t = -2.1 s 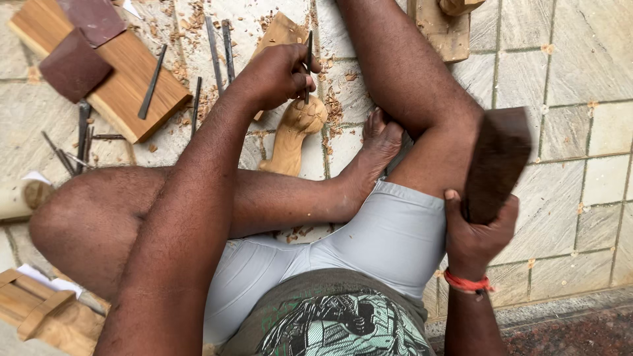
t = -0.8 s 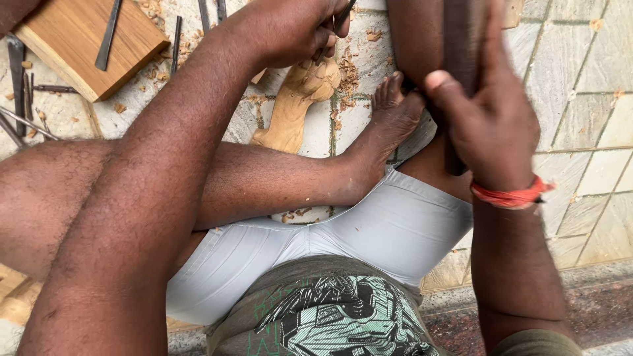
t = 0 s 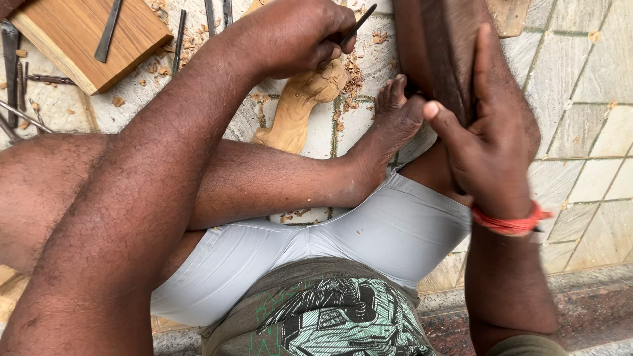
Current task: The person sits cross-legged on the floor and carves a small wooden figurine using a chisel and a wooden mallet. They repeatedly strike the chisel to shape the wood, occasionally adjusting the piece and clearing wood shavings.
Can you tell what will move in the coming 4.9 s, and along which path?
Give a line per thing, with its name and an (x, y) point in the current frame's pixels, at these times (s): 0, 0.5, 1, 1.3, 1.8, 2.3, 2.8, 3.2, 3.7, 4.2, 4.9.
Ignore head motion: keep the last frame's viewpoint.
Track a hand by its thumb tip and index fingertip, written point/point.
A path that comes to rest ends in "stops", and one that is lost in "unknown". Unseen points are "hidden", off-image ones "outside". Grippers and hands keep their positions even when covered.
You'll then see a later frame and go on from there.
dark wooden mallet: (450, 64) (459, 83) (474, 77) (454, 68) (471, 88) (479, 98) (448, 75) (450, 77) (479, 92) (428, 78) (507, 112)
thin metal chisel: (351, 32) (322, 28) (327, 35) (339, 31) (322, 47) (339, 45) (347, 42) (346, 44) (351, 43) (357, 45) (330, 29)
left hand: (341, 52)/(344, 47) (323, 27)/(330, 22) (337, 42)/(336, 35) (332, 45)/(334, 33) (320, 63)/(317, 56) (341, 52)/(341, 39) (343, 56)/(347, 42) (338, 61)/(338, 53) (348, 58)/(347, 48) (345, 63)/(349, 51) unknown
right hand: (415, 112)/(468, 30) (428, 128)/(486, 56) (438, 107)/(501, 33) (416, 99)/(484, 23) (436, 124)/(493, 58) (451, 129)/(503, 60) (423, 113)/(469, 39) (434, 122)/(486, 44) (450, 120)/(503, 51) (424, 126)/(469, 53) (485, 147)/(522, 96)

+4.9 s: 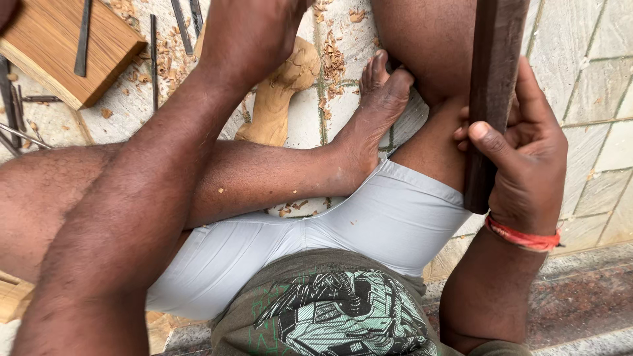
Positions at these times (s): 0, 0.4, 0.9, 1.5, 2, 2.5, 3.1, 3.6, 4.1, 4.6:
dark wooden mallet: (494, 84) (500, 92) (504, 97) (497, 97) (504, 104) (468, 79) (461, 57) (459, 32) (438, 16) (415, 9)
thin metal chisel: (299, 15) (277, 6) (256, 51) (258, 76) (251, 114) (217, 33) (288, 8) (289, 17) (299, 16) (296, 13)
right hand: (469, 125)/(511, 65) (481, 124)/(509, 61) (483, 132)/(516, 61) (475, 135)/(513, 61) (483, 144)/(521, 70) (451, 136)/(491, 68) (439, 122)/(481, 59) (425, 83)/(480, 2) (406, 45)/outside (374, 53)/outside

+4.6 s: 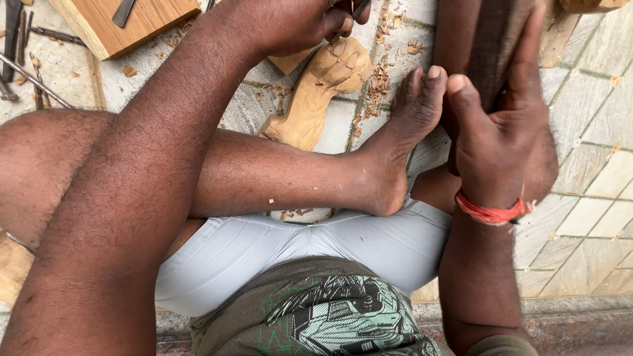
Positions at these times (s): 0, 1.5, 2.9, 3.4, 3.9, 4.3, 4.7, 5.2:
dark wooden mallet: (494, 54) (457, 52) (463, 53) (465, 48) (452, 53) (462, 32) (476, 33) (469, 41)
thin metal chisel: (351, 17) (215, 31) stops
flat wide-tipped metal chisel: (126, 9) (126, 9) hidden outside (360, 4) (361, 11) (364, 13) (380, 10)
left hand: (356, 26)/(355, 17) (149, 18)/(147, 23) outside (295, 13)/outside (347, 29)/(361, 9) (352, 34)/(357, 15) (350, 34)/(357, 15) (349, 41)/(355, 24)
right hand: (437, 83)/(520, 6) (431, 82)/(456, 30) (437, 85)/(458, 40) (440, 83)/(468, 39) (435, 81)/(464, 34) (449, 78)/outside (459, 82)/outside (444, 100)/(523, 18)

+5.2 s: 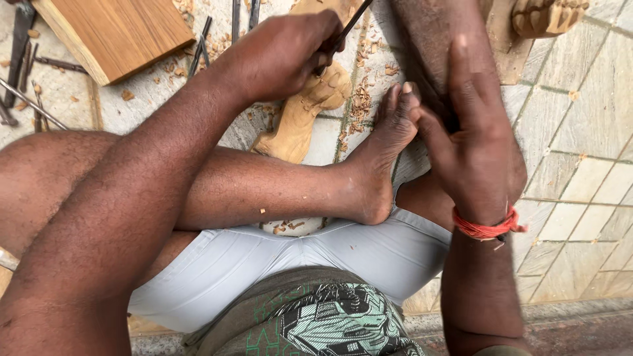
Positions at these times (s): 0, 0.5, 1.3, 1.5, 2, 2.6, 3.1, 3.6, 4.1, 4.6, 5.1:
dark wooden mallet: (430, 54) (463, 82) (458, 76) (428, 69) (469, 108) (309, 220) (315, 192) (321, 175) (331, 161) (468, 137) (514, 183)
flat wide-tipped metal chisel: (346, 32) (322, 31) (329, 36) (331, 35) (294, 42) (286, 114) (289, 112) (290, 87) (290, 60) (291, 31) (290, 21)
small carved wooden paw figurine: (301, 114) (301, 114) (301, 114) (301, 114) (301, 114) (301, 114) (301, 114) (301, 114) (301, 114) (301, 114) (326, 96)
left hand: (326, 59)/(330, 44) (322, 52)/(319, 22) (321, 58)/(332, 9) (320, 61)/(327, 17) (312, 63)/(301, 57) (298, 92)/(301, 90) (294, 92)/(298, 90) (296, 98)/(304, 89) (301, 93)/(307, 89) (321, 42)/(309, 37) (325, 116)/(296, 84)
right hand: (415, 109)/(473, 33) (430, 126)/(489, 68) (428, 105)/(496, 42) (422, 118)/(482, 38) (428, 149)/(497, 89) (356, 220)/(364, 197) (369, 200)/(371, 173) (357, 206)/(376, 164) (359, 199)/(374, 150) (431, 217)/(449, 185) (483, 216)/(486, 195)

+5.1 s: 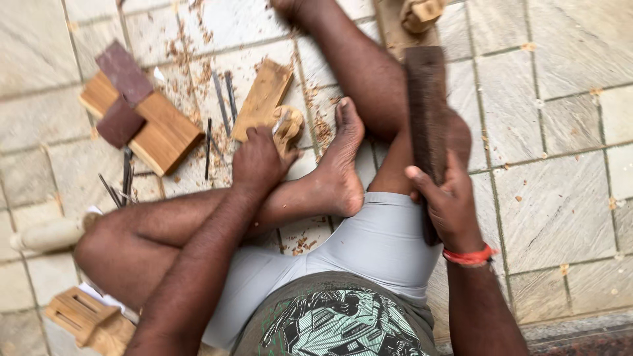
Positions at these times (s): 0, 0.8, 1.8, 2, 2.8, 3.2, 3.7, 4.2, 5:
dark wooden mallet: (427, 133) (444, 138) (430, 125) (411, 113) (310, 112) (321, 113) (299, 115) (240, 174) (233, 159)
flat wide-tipped metal chisel: (229, 98) (223, 90) (248, 102) (252, 106) (238, 100) (245, 104) (262, 112) (252, 139) (253, 135)
small carved wooden paw figurine: (286, 133) (272, 138) stops
left hand: (292, 147)/(262, 134) (236, 108)/(241, 107) (258, 113)/(248, 106) (260, 113)/(248, 110) (248, 106)/(245, 100) (250, 114)/(247, 106) (256, 120)/(257, 114) (261, 141)/(254, 131) (261, 138)/(258, 122)
right hand: (410, 171)/(418, 154) (423, 175)/(430, 163) (409, 163)/(419, 151) (387, 162)/(405, 143) (305, 159)/(323, 135) (314, 160)/(332, 137) (297, 166)/(314, 136) (283, 202)/(274, 158) (273, 198)/(273, 150)

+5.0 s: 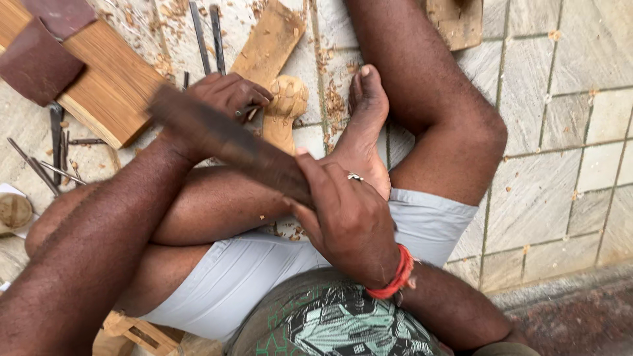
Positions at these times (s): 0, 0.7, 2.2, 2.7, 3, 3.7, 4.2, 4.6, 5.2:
dark wooden mallet: (247, 151) (361, 104) (341, 66) (368, 72) (331, 75) (359, 83) (355, 81) (353, 82) (319, 84)
flat wide-tipped metal chisel: (249, 110) (247, 32) (265, 61) (270, 70) (270, 68) (265, 74) (269, 71) (269, 75) (282, 68)
left hand: (257, 114)/(257, 95) (263, 49)/(253, 36) (273, 71)/(265, 47) (273, 77)/(271, 62) (266, 72)/(271, 60) (266, 77)/(266, 72) (267, 65)/(275, 59) (272, 67)/(276, 65) (273, 60)/(278, 63)
right hand: (293, 200)/(304, 145) (352, 170)/(363, 142) (337, 103)/(342, 33) (350, 106)/(372, 34) (326, 112)/(342, 36) (336, 113)/(374, 37) (336, 117)/(371, 42) (333, 107)/(371, 38) (332, 124)/(347, 61)

